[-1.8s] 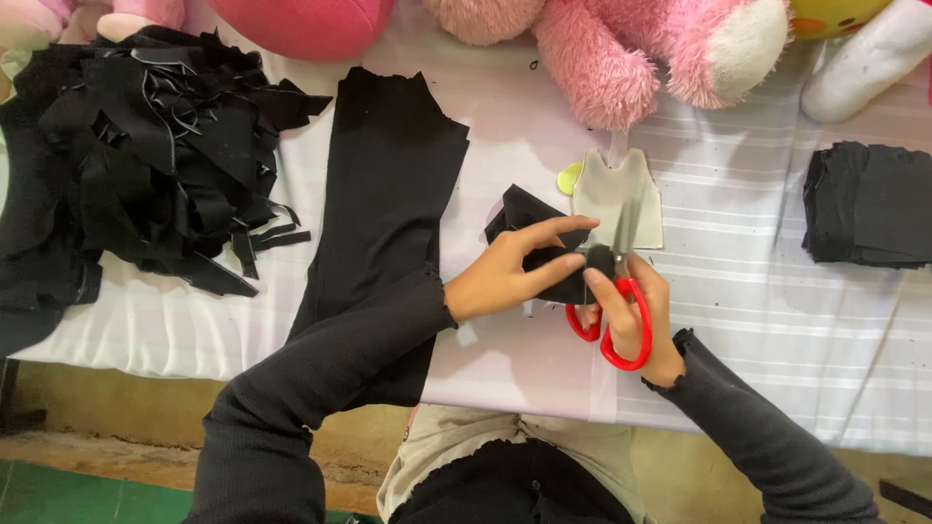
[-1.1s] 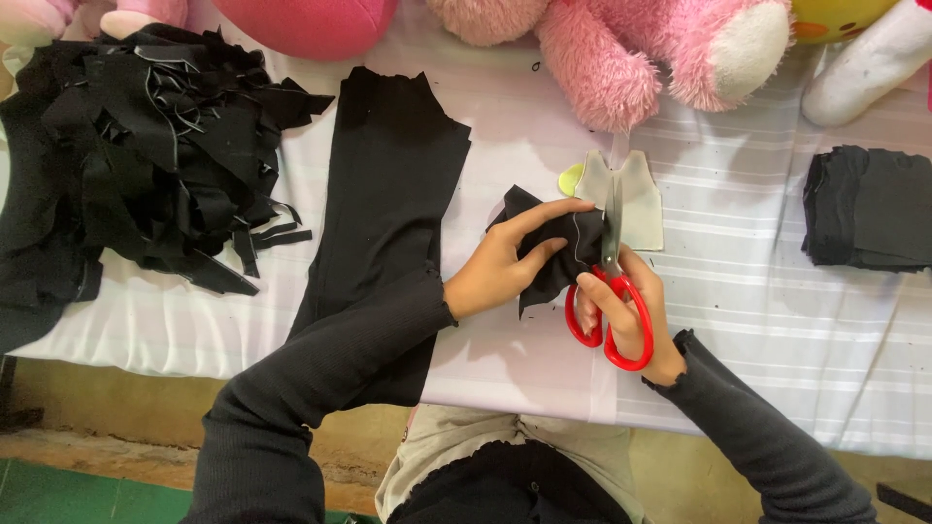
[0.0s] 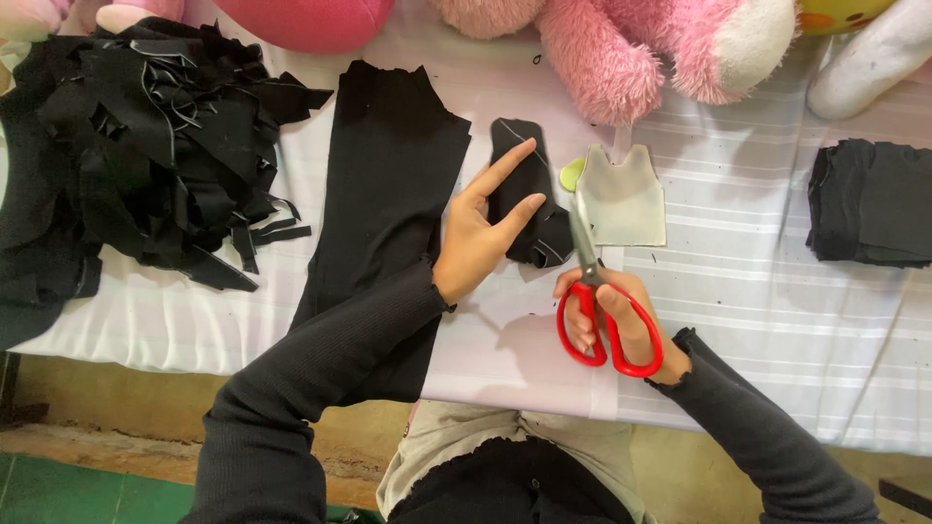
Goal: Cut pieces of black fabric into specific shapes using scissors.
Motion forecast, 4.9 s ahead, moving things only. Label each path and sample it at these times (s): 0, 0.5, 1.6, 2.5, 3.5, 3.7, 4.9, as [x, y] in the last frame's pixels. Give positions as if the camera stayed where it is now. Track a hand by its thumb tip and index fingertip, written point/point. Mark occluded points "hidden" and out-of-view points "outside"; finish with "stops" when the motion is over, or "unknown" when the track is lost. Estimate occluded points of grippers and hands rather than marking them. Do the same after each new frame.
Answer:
small black fabric piece with chalk line: [521, 182] [528, 177] [541, 192] [538, 195] [538, 194] [538, 195] [553, 211]
left hand: [540, 196]/[531, 140] [551, 208]/[535, 142] [549, 219]/[564, 180] [554, 229]/[565, 180] [554, 227]/[557, 172] [553, 225]/[557, 170] [566, 255]/[573, 175]
right hand: [601, 282]/[557, 291] [616, 291]/[538, 298] [598, 286]/[549, 291] [584, 291]/[553, 301] [586, 283]/[562, 305] [585, 281]/[563, 307] [596, 288]/[558, 305]

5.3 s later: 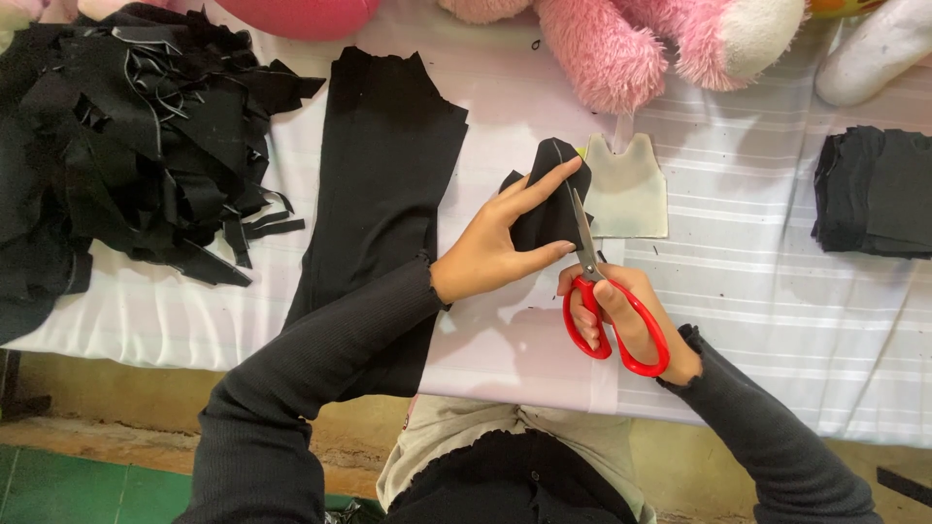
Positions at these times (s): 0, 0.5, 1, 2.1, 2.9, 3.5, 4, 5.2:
small black fabric piece with chalk line: [553, 201] [554, 201] [555, 201] [563, 227] [562, 226] [561, 226] [568, 241] [567, 242]
left hand: [572, 246]/[576, 159] [573, 247]/[575, 158] [575, 247]/[574, 156] [582, 251]/[575, 161] [583, 253]/[575, 161] [583, 253]/[576, 161] [590, 274]/[588, 177] [577, 263]/[583, 178]
right hand: [596, 278]/[559, 299] [595, 268]/[564, 292] [591, 263]/[562, 292] [602, 282]/[570, 310] [594, 266]/[580, 313] [591, 263]/[583, 314] [603, 288]/[565, 307] [598, 273]/[577, 307]

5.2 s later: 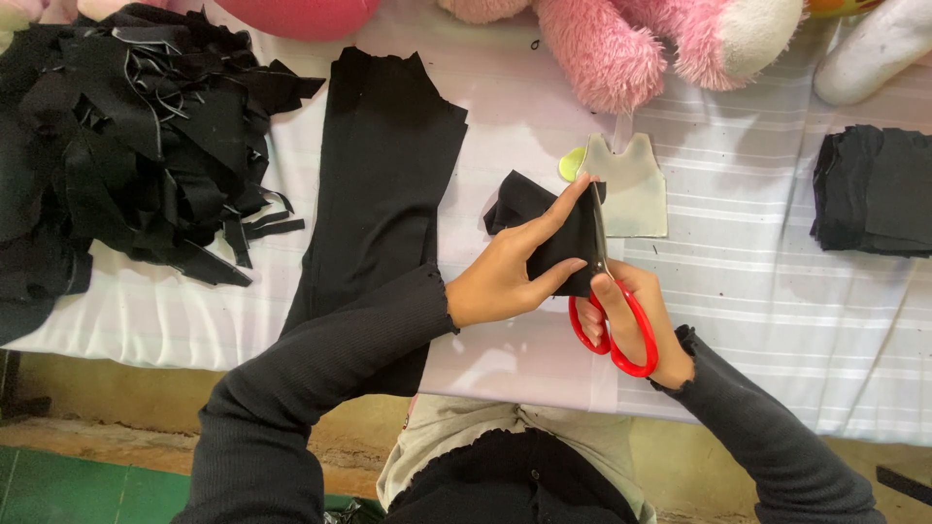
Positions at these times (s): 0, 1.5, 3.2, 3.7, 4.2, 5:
red-handled scissors: [603, 277] [606, 275] [611, 253] [611, 253] [611, 253] [598, 250]
small black fabric piece with chalk line: [566, 242] [571, 247] [873, 223] hidden hidden [910, 202]
small black fabric piece with chalk outline: [518, 202] [518, 202] [518, 202] [518, 202] [518, 202] [557, 231]
left hand: [577, 263]/[582, 178] [580, 268]/[588, 184] [590, 237]/[597, 212] [575, 225]/[577, 173] [540, 218]/[561, 158] [545, 245]/[533, 236]
right hand: [598, 273]/[577, 306] [600, 271]/[574, 302] [894, 215]/[873, 197] unknown

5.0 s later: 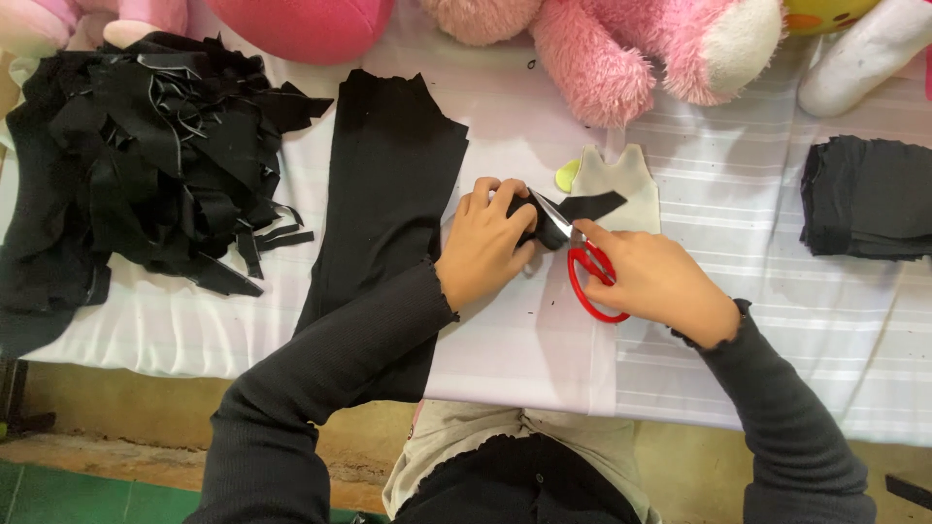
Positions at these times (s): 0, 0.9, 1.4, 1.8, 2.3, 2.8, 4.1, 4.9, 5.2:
red-handled scissors: [581, 245] [614, 222] [633, 210] [655, 209] [674, 208] [643, 212] [617, 225] [678, 185] [637, 210]
small black fabric piece with chalk outline: [536, 221] [569, 244] [577, 229] [583, 224] [579, 209] [568, 222] [564, 241] [552, 233] [553, 216]
black fabric scrap strip: [591, 205] [547, 189] [522, 156] stops
left hand: [533, 244]/[522, 235] [534, 200]/[544, 200] [545, 200]/[517, 192] [558, 220]/[555, 174] [543, 219]/[567, 183] [542, 230]/[575, 192] [548, 234]/[541, 228] [552, 246]/[577, 228] [550, 224]/[570, 191]
right hand: [591, 282]/[581, 229] [585, 254]/[600, 194] [594, 235]/[623, 184] [617, 217]/[640, 191] [629, 219]/[651, 193] [606, 234]/[620, 200] [593, 253]/[599, 204] [640, 194]/[666, 169] [621, 217]/[625, 194]

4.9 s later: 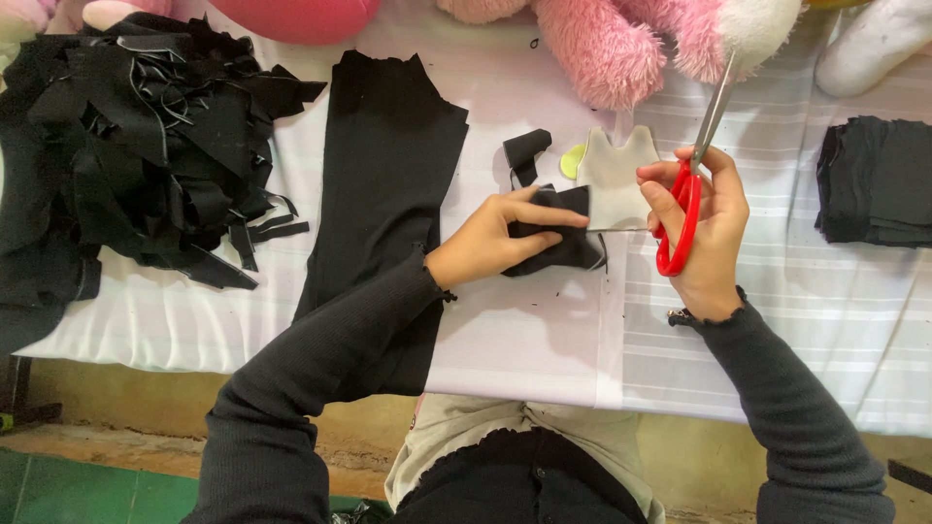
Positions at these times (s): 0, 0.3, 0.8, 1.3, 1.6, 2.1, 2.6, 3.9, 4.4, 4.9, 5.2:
red-handled scissors: [690, 175] [646, 201] [636, 215] [616, 225] [617, 227] [619, 228] [644, 206] [599, 258] [587, 254] [596, 258] [598, 258]
small black fabric piece with chalk outline: [556, 229] [557, 210] [564, 224] [553, 215] [549, 216] [540, 212] [535, 186] [527, 181] [526, 182] [537, 193] [540, 193]
left hand: [556, 238]/[582, 220] [553, 216]/[575, 181] [570, 249]/[584, 237] [550, 209]/[581, 173] [571, 234]/[591, 214] [554, 217]/[570, 211] [553, 206]/[559, 156] [560, 208]/[557, 149] [565, 216]/[561, 155] [569, 224]/[567, 166] [570, 224]/[568, 167]
right hand: [649, 184]/[676, 157] [628, 208]/[632, 183] [607, 223]/[616, 195] [586, 250]/[596, 207] [581, 253]/[593, 211] [580, 257]/[594, 211] [607, 226]/[627, 192] [618, 263]/[562, 259] [602, 279]/[553, 265] [615, 267]/[563, 262] [605, 264]/[565, 265]

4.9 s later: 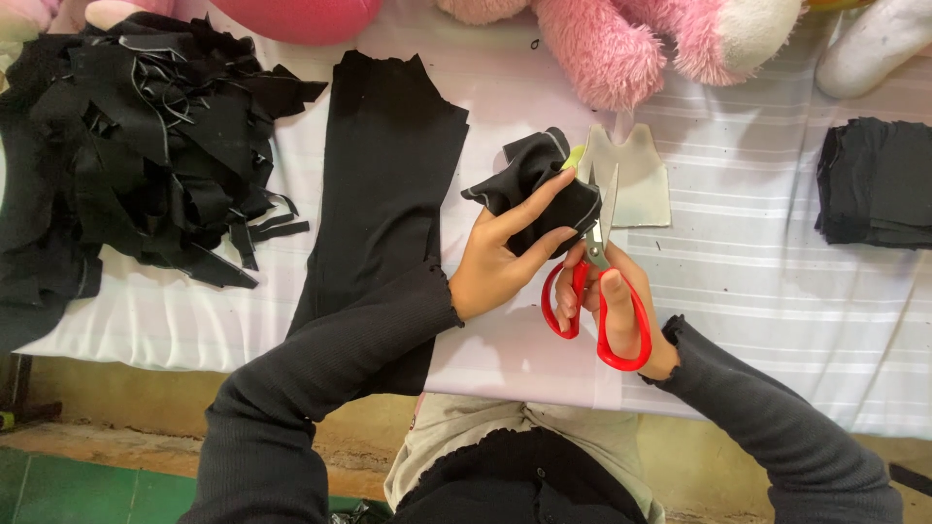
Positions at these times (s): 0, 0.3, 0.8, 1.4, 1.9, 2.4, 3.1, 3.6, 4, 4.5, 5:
red-handled scissors: [597, 262] [600, 262] [593, 266] [642, 241] stops
small black fabric piece with chalk outline: [539, 196] [541, 196] [519, 180] [547, 225] [548, 228] [554, 239] stops
left hand: [570, 228]/[569, 170] [571, 228]/[570, 171] [555, 203]/[550, 155] [572, 229]/[587, 179] [567, 234]/[583, 218] [569, 253]/[593, 236] [568, 264]/[585, 266] stops
right hand: [616, 271]/[564, 266] [606, 268]/[566, 269] [605, 277]/[557, 270] [593, 248]/[607, 225] [592, 249]/[612, 222] [581, 258]/[604, 227] [592, 255]/[614, 228] stops

